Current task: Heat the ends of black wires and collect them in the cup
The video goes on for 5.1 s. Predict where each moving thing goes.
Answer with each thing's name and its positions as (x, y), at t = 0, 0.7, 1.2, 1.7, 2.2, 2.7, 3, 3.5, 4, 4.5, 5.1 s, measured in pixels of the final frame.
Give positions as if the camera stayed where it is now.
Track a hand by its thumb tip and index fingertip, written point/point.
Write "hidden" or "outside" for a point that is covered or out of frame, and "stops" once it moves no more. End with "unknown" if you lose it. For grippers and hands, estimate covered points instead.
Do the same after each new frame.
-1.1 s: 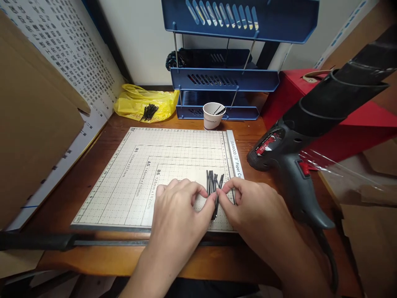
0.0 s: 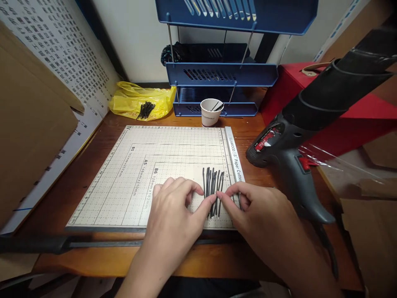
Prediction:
bundle of short black wires: (213, 191) (211, 191) (214, 184) (209, 178) (200, 175) (211, 181) (207, 179) (211, 195) (209, 204) (210, 215) (207, 221)
left hand: (210, 193)/(201, 198) (202, 194)/(203, 199) (191, 202)/(198, 198) (199, 188)/(204, 191) (211, 179)/(217, 199) (211, 188)/(220, 197) (208, 188)/(208, 206) (217, 202)/(234, 203) (210, 202)/(223, 198) (214, 204)/(225, 217) (211, 203)/(222, 215)
right hand: (223, 194)/(230, 203) (215, 192)/(223, 193) (220, 193)/(222, 194) (218, 186)/(227, 199) (213, 188)/(206, 192) (214, 190)/(219, 210) (210, 192)/(213, 206) (207, 211)/(203, 232) (208, 224)/(200, 227) (206, 229)/(191, 275) (207, 229)/(183, 271)

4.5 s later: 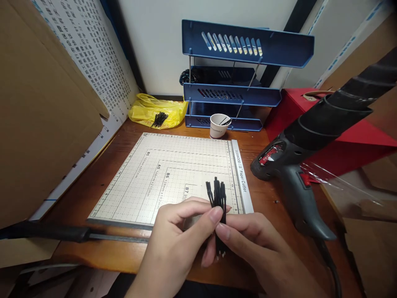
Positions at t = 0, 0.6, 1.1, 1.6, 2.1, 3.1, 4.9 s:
bundle of short black wires: (219, 215) (218, 219) (217, 217) (215, 219) (214, 220) (220, 220) (219, 121)
left hand: (223, 206)/(231, 220) (221, 204)/(229, 217) (224, 209)/(217, 237) (222, 211)/(226, 239) (222, 210)/(210, 237) (223, 224)/(234, 226) (200, 207)/(205, 203)
right hand: (216, 225)/(203, 263) (219, 223)/(197, 256) (214, 224)/(207, 264) (213, 229)/(212, 280) (211, 229)/(208, 283) (208, 243)/(191, 240) (201, 117)/(217, 111)

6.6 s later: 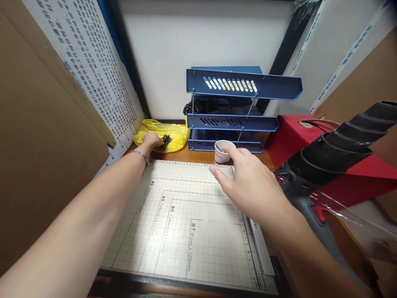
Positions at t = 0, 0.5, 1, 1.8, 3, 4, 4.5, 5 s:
bundle of short black wires: (164, 141) (160, 133) (205, 180) (229, 235) (229, 237) (231, 237) (222, 234) (222, 234)
left hand: (164, 141)/(159, 138) (163, 135)/(159, 134) (196, 186)/(195, 189) (220, 234)/(220, 231) (216, 224)/(218, 229) (220, 224)/(219, 228) (169, 146)/(166, 145) (171, 139)/(162, 140)

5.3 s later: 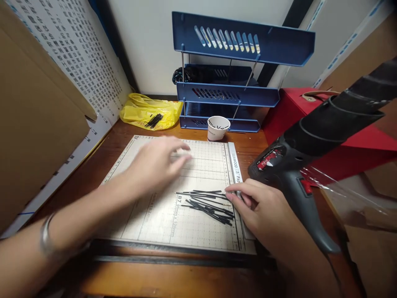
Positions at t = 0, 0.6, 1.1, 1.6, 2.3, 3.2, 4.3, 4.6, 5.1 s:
bundle of short black wires: (207, 205) (214, 207) (209, 208) (203, 203) (209, 210) (211, 209) (204, 203) (207, 203) (204, 198)
single thin black wire: hidden hidden (152, 130) (151, 126) (150, 120) stops
left hand: (190, 156)/(188, 153) (202, 197)/(204, 201) (160, 131)/(160, 133) (158, 98)/(155, 103) (207, 202)/(209, 194) (217, 190)/(220, 195) (174, 193)/(170, 195) (191, 211)/(195, 211) (191, 205)/(192, 207)
right hand: (231, 193)/(226, 195) (233, 200)/(230, 206) (233, 193)/(231, 196) (225, 214)/(202, 214) (221, 199)/(216, 204) (226, 188)/(221, 192) (213, 211)/(211, 221) (215, 207)/(214, 215) (212, 212)/(211, 220)

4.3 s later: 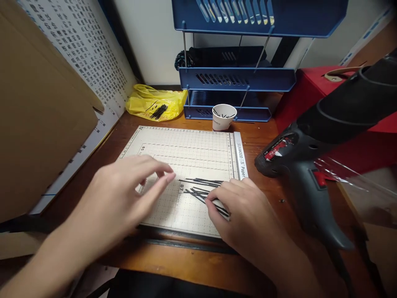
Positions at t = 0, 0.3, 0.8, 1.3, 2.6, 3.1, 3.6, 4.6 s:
bundle of short black wires: (205, 192) (208, 192) (205, 187) (202, 188) (215, 192) (219, 193) (218, 194) (223, 191)
left hand: (173, 180)/(170, 182) (192, 198)/(196, 199) (192, 193)/(193, 195) (193, 188)/(193, 165) (218, 217)/(211, 181) (226, 235)/(223, 196) (225, 234)/(222, 195) (239, 220)/(227, 186)
right hand: (214, 200)/(212, 209) (217, 196)/(215, 203) (213, 201)/(212, 209) (215, 200)/(212, 203) (236, 200)/(231, 201) (241, 197)/(237, 201) (232, 193)/(227, 199) (242, 192)/(237, 195)

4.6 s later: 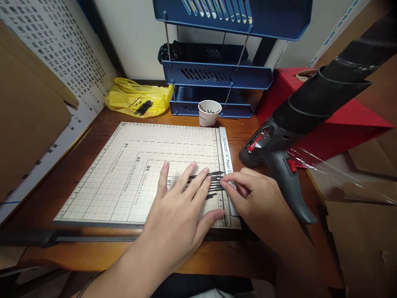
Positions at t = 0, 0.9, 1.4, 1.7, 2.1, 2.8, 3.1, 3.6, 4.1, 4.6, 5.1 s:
left hand: (223, 208)/(212, 178) (226, 209)/(216, 173) (229, 223)/(220, 187) (222, 234)/(213, 196) (229, 225)/(216, 184) (233, 215)/(217, 176) (231, 215)/(217, 175) (238, 222)/(219, 177) (208, 196)/(207, 165) (210, 193)/(210, 165) (212, 194)/(210, 165)
right hand: (227, 183)/(222, 186) (228, 170)/(221, 168) (225, 169)/(220, 169) (224, 170)/(220, 174) (228, 170)/(224, 174) (229, 173)/(223, 175) (231, 181)/(226, 183) (234, 179)/(230, 177) (223, 171)/(217, 172) (218, 181)/(222, 156) (223, 182)/(228, 156)

